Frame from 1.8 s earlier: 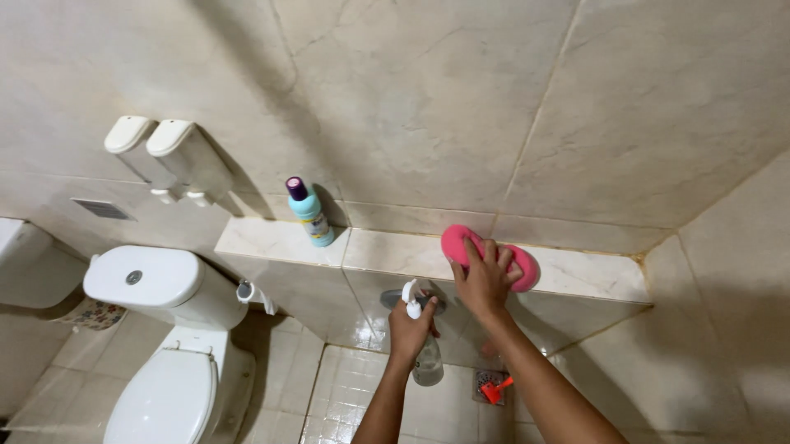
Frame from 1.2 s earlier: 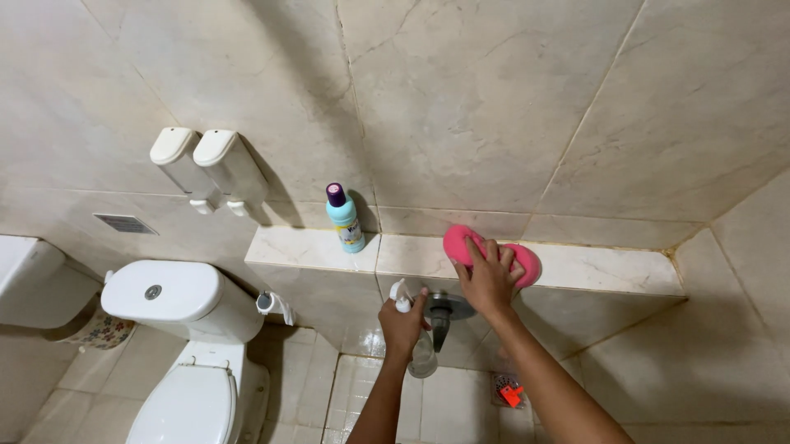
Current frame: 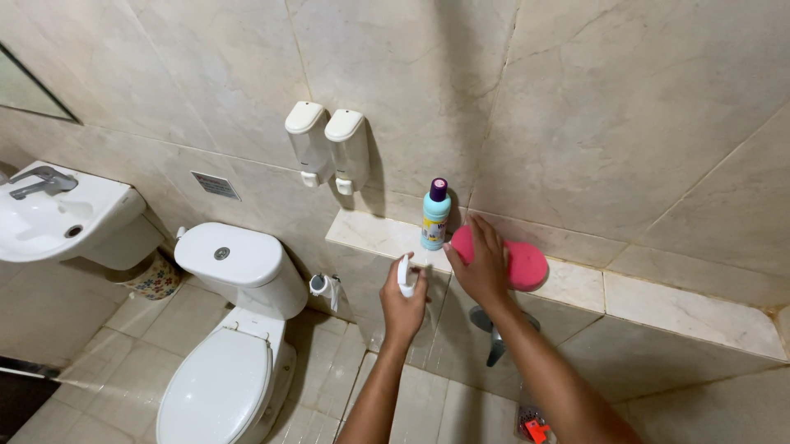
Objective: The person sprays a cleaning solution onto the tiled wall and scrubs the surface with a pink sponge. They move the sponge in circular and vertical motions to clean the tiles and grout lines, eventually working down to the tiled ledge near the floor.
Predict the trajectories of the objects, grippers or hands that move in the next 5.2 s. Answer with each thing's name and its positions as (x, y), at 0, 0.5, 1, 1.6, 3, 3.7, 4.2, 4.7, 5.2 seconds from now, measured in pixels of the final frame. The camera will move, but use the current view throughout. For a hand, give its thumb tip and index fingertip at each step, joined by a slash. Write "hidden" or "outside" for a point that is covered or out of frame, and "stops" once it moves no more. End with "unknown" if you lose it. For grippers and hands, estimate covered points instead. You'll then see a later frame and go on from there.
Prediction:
pink sponge: (501, 260) (499, 263) (499, 263) (499, 263) (443, 237) (597, 273) (736, 315) stops
clear spray bottle with white trigger: (409, 300) (419, 274) (377, 266) (374, 283) (410, 333) (515, 343) (585, 350) (568, 265) (574, 258)
light blue bottle with purple cap: (436, 216) (435, 220) (385, 209) (369, 206) stops
left hand: (423, 273)/(413, 252) (435, 254)/(417, 213) (390, 245)/(374, 208) (391, 255)/(379, 236) (397, 285)/(411, 290) (520, 296)/(524, 307) (597, 313)/(595, 314) (578, 239)/(564, 228) (587, 254)/(575, 242)
right hand: (446, 247)/(471, 216) (436, 237)/(452, 207) (391, 224)/(398, 195) (402, 233)/(411, 200) (415, 251)/(414, 222) (553, 285)/(558, 258) (674, 316)/(688, 288) stops

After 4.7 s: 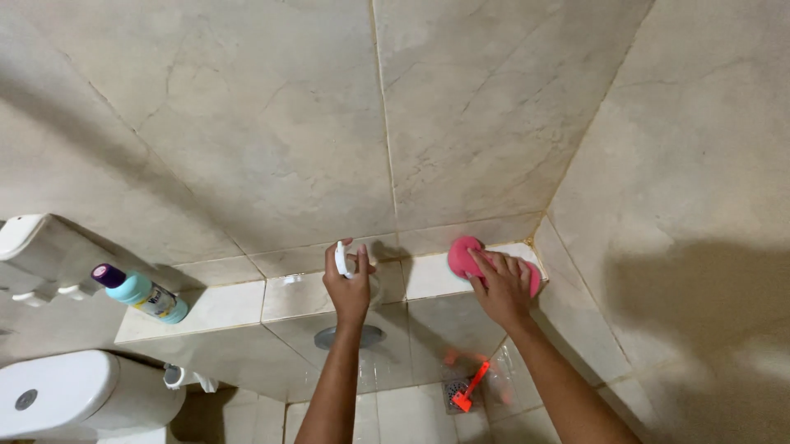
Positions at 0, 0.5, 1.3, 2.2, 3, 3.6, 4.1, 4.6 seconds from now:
pink sponge: (495, 266) (495, 264) (444, 266) (244, 309) (251, 307) (250, 306) (316, 290) (447, 273)
clear spray bottle with white trigger: (362, 275) (364, 267) (275, 283) (168, 305) (172, 301) (159, 304) stops
left hand: (363, 247)/(352, 240) (378, 257)/(365, 250) (300, 278)/(267, 277) (206, 300)/(164, 299) (203, 313)/(170, 308) (204, 329)/(194, 318) (324, 306)/(310, 276) (433, 293)/(430, 265)
right hand: (470, 276)/(471, 247) (473, 275)/(473, 245) (433, 274)/(426, 247) (267, 314)/(250, 289) (271, 317)/(255, 291) (268, 316)/(254, 289) (332, 308)/(320, 285) (451, 291)/(445, 263)

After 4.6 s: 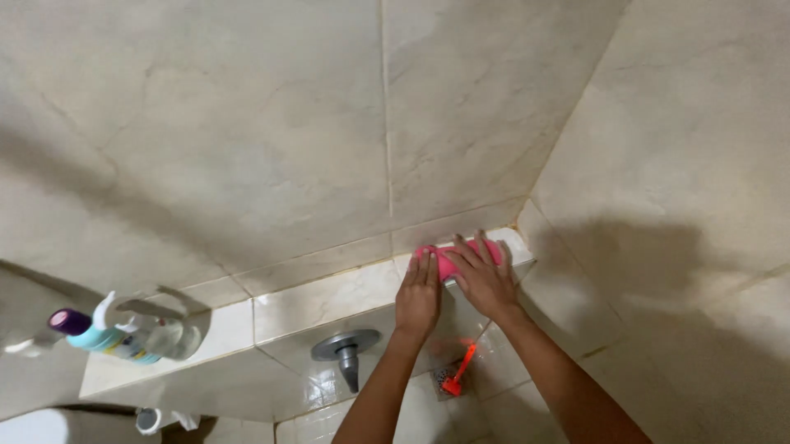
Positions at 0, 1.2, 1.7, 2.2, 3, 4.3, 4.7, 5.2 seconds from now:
pink sponge: (456, 259) (493, 248) stops
left hand: (437, 281)/(431, 254) (475, 266)/(477, 245) (475, 268)/(477, 251) (473, 270)/(475, 251) (475, 270)/(478, 253) (475, 271)/(476, 253) (479, 261)/(476, 247) (474, 267)/(474, 253)
right hand: (455, 278)/(447, 251) (495, 263)/(495, 240) (494, 261)/(493, 245) (492, 262)/(492, 246) (496, 267)/(495, 249) (499, 266)/(495, 247) (498, 257)/(493, 238) (498, 264)/(493, 244)

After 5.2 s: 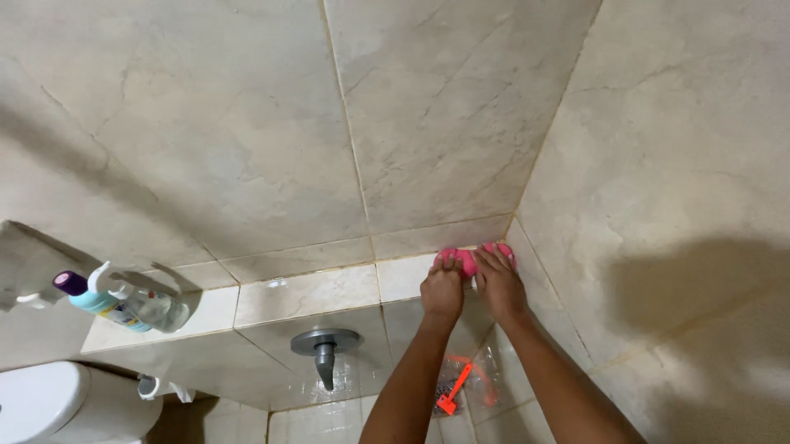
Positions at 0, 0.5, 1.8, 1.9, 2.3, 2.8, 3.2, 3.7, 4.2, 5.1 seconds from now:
pink sponge: (473, 260) (473, 268) (333, 301) (321, 303) (280, 308) (261, 313) (268, 315) (314, 306) (380, 289) (460, 264)
left hand: (456, 274)/(458, 260) (458, 283)/(456, 272) (314, 322)/(316, 305) (302, 324)/(303, 308) (253, 333)/(260, 313) (245, 332)/(239, 311) (248, 334)/(250, 316) (299, 327)/(293, 304) (373, 316)/(363, 286) (446, 282)/(440, 259)
right hand: (480, 272)/(475, 252) (476, 278)/(472, 257) (333, 310)/(328, 290) (322, 314)/(316, 293) (280, 318)/(271, 299) (259, 330)/(252, 305) (269, 334)/(258, 310) (318, 323)/(312, 297) (385, 307)/(381, 280) (462, 278)/(461, 251)

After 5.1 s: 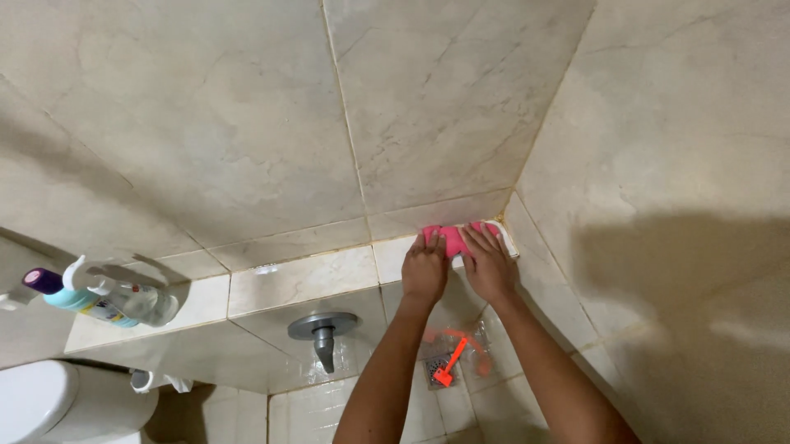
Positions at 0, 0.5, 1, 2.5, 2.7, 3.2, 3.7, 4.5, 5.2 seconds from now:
pink sponge: (460, 239) (472, 257) (472, 257) (479, 232) (478, 232) (477, 247) (478, 252) (481, 237) (480, 244)
left hand: (447, 258)/(440, 236) (449, 273)/(452, 257) (457, 281)/(452, 258) (460, 252)/(466, 229) (461, 251)/(465, 227) (458, 266)/(464, 244) (458, 272)/(465, 250) (463, 252)/(464, 236) (461, 259)/(464, 244)
right hand: (463, 253)/(462, 227) (478, 276)/(473, 249) (463, 273)/(471, 245) (470, 234)/(480, 218) (470, 234)/(480, 218) (470, 247)/(484, 231) (471, 256)/(485, 236) (470, 238)/(481, 221) (470, 247)/(485, 227)

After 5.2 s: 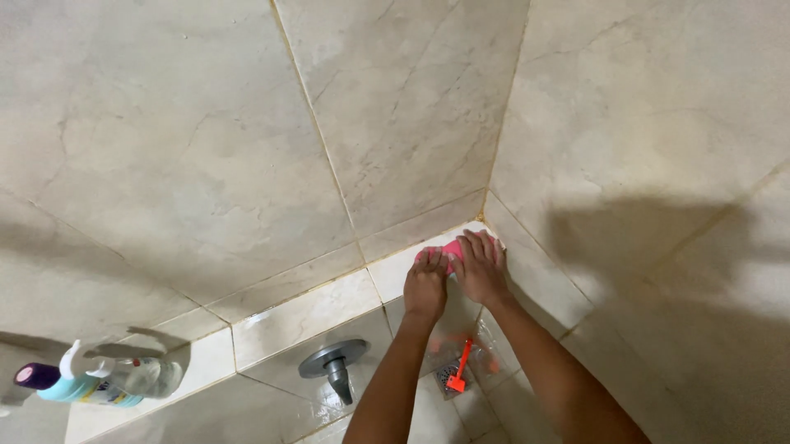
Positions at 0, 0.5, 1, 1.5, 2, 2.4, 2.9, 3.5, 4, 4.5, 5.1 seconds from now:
pink sponge: (459, 253) (457, 264) (455, 251) (460, 244) (462, 241) (456, 248) (452, 239) (448, 245) (426, 275) (343, 306) (253, 359)
left hand: (444, 271)/(444, 256) (447, 287)/(444, 264) (442, 269)/(441, 247) (446, 262)/(444, 242) (451, 259)/(444, 240) (447, 278)/(441, 253) (444, 266)/(441, 243) (438, 267)/(436, 250) (412, 303)/(413, 282) (331, 341)/(329, 316) (241, 399)/(239, 372)
right hand: (450, 258)/(460, 236) (452, 268)/(461, 244) (452, 255)/(456, 235) (452, 246)/(457, 229) (452, 246)/(459, 225) (460, 269)/(469, 238) (459, 252)/(458, 230) (457, 256)/(454, 240) (434, 288)/(430, 268) (348, 320)/(341, 298) (259, 373)/(248, 350)

